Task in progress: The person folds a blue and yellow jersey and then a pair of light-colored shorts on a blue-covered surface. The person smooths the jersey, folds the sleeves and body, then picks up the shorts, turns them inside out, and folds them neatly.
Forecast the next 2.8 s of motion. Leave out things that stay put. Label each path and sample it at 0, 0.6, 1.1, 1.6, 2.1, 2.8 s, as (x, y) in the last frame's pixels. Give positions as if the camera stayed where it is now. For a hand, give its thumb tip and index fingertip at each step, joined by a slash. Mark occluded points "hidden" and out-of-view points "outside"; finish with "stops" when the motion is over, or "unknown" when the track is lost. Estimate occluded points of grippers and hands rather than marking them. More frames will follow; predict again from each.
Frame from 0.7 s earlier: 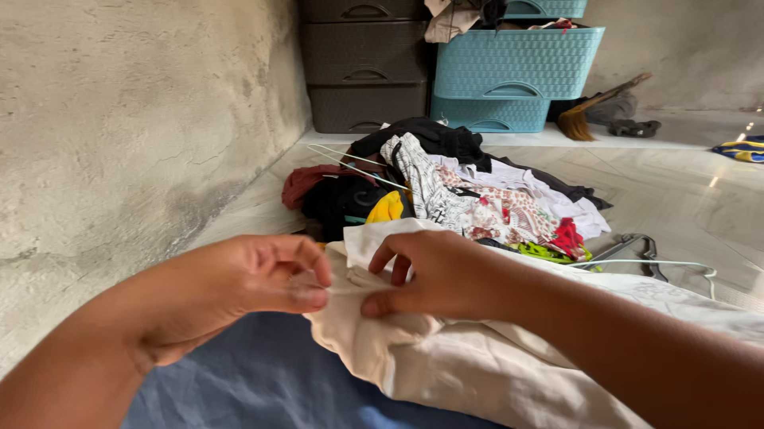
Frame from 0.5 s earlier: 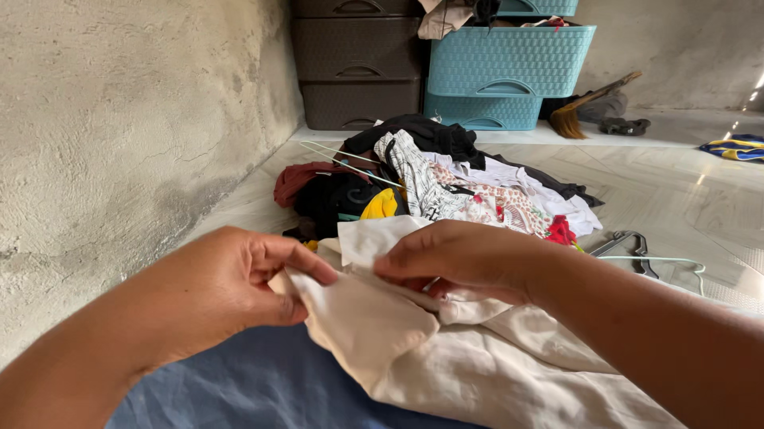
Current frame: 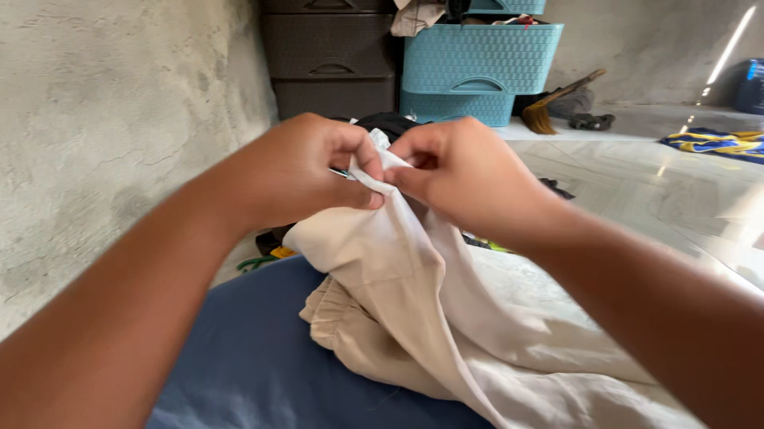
light cream-colored shorts: (460, 316) (523, 268) (550, 317) (543, 325) (527, 315) (497, 295)
left hand: (379, 199)/(374, 184) (416, 93)/(416, 79) (322, 301)/(351, 296) (357, 216)/(328, 232) (371, 218)/(375, 233) (354, 250)/(371, 253)
right hand: (400, 193)/(406, 188) (617, 269)/(597, 265) (736, 296)/(731, 283) (742, 324)/(740, 306) outside/(756, 321) (482, 174)/(460, 150)

